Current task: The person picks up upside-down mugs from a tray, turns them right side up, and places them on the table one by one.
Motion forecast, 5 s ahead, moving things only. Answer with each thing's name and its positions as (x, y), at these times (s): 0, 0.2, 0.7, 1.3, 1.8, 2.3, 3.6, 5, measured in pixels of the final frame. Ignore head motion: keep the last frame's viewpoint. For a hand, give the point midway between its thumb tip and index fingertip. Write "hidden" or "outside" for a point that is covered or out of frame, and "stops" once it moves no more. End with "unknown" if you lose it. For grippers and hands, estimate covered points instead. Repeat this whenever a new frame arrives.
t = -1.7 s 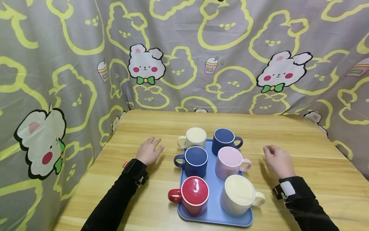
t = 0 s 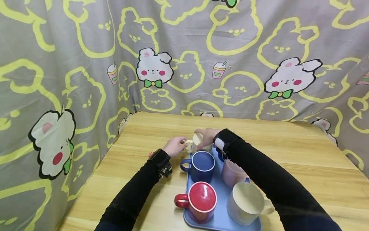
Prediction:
small cream mug: (201, 142) (201, 142) (203, 140) (202, 125) (201, 123) (201, 126) (171, 132) (165, 124)
left hand: (193, 144) (193, 143) (194, 141) (190, 121) (191, 127) (191, 131) (172, 136) (165, 128)
right hand: (200, 141) (200, 142) (202, 139) (205, 122) (204, 133) (207, 142) (277, 156) (280, 165)

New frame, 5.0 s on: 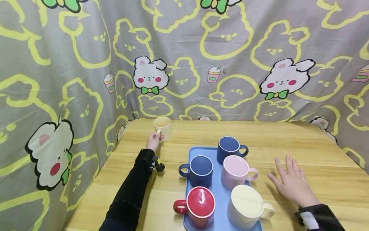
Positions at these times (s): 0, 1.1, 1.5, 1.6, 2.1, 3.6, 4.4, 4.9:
narrow navy blue mug: (201, 171) (201, 171) (201, 171) (201, 171) (199, 171) (197, 146) (204, 145) (206, 147)
left hand: (164, 133) (189, 168) (188, 172) (188, 172) (187, 172) (185, 149) (197, 153) (201, 156)
right hand: (277, 166) (285, 166) (256, 132) (235, 135) (199, 168) (204, 158) (212, 138) (212, 142)

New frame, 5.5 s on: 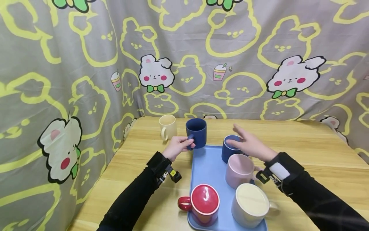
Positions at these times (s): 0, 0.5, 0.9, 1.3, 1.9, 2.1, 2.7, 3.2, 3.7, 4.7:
narrow navy blue mug: (196, 133) (187, 129) (189, 130) (189, 127) stops
red mug: (205, 204) (205, 204) (205, 204) (205, 204) (205, 204) (205, 204) (205, 204) (205, 204) (203, 204) (207, 192)
left hand: (198, 142) (191, 137) (193, 137) (194, 133) (193, 132) (185, 134) (191, 176) (191, 204) (192, 204) (196, 186)
right hand: (235, 132) (287, 155) unknown

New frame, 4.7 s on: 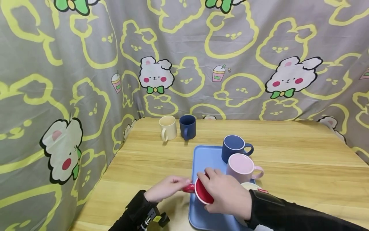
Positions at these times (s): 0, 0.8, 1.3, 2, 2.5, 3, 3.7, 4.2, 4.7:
red mug: (207, 191) (210, 166) (211, 150) (216, 135) (210, 128) (208, 130) (209, 128) stops
left hand: (196, 185) (201, 171) (203, 156) (214, 140) (212, 134) (211, 135) (214, 138) (215, 137) (212, 130)
right hand: (205, 194) (217, 177) (217, 156) (233, 131) (284, 150) (289, 168) (290, 170) (291, 170) (296, 168)

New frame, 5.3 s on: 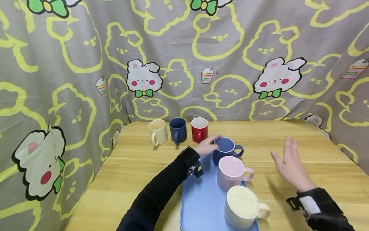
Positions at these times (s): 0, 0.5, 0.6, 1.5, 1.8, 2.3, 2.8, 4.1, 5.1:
wide navy blue mug: (224, 150) (224, 150) (224, 150) (225, 149) (225, 142) (223, 134) (220, 132) (229, 129) (233, 134)
left hand: (224, 141) (225, 142) (225, 142) (222, 141) (221, 131) (224, 131) (221, 127) (229, 131) (187, 164)
right hand: (286, 145) (244, 144) (241, 146) (239, 147) (240, 139) (235, 141) (234, 138) (236, 133) (240, 137)

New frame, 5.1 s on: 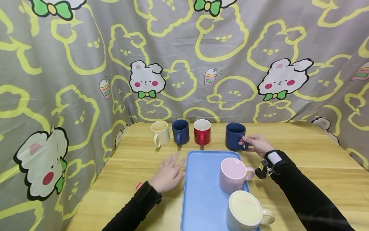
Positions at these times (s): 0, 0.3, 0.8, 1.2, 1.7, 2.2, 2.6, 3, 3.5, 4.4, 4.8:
wide navy blue mug: (235, 137) (235, 136) (229, 134) stops
pink mug: (233, 175) (233, 175) (233, 175) (233, 175) (233, 175) (233, 175) (233, 175) (232, 174) (231, 173) (220, 155) (219, 150)
left hand: (189, 167) (177, 175) (172, 178) (171, 178) (171, 178) (174, 177) (201, 166) (231, 167) (235, 167) (224, 146) (220, 140)
right hand: (243, 140) (244, 141) (237, 143) (233, 143) (234, 142) (253, 146) (252, 168) (251, 173) (251, 169) (238, 168) (244, 151)

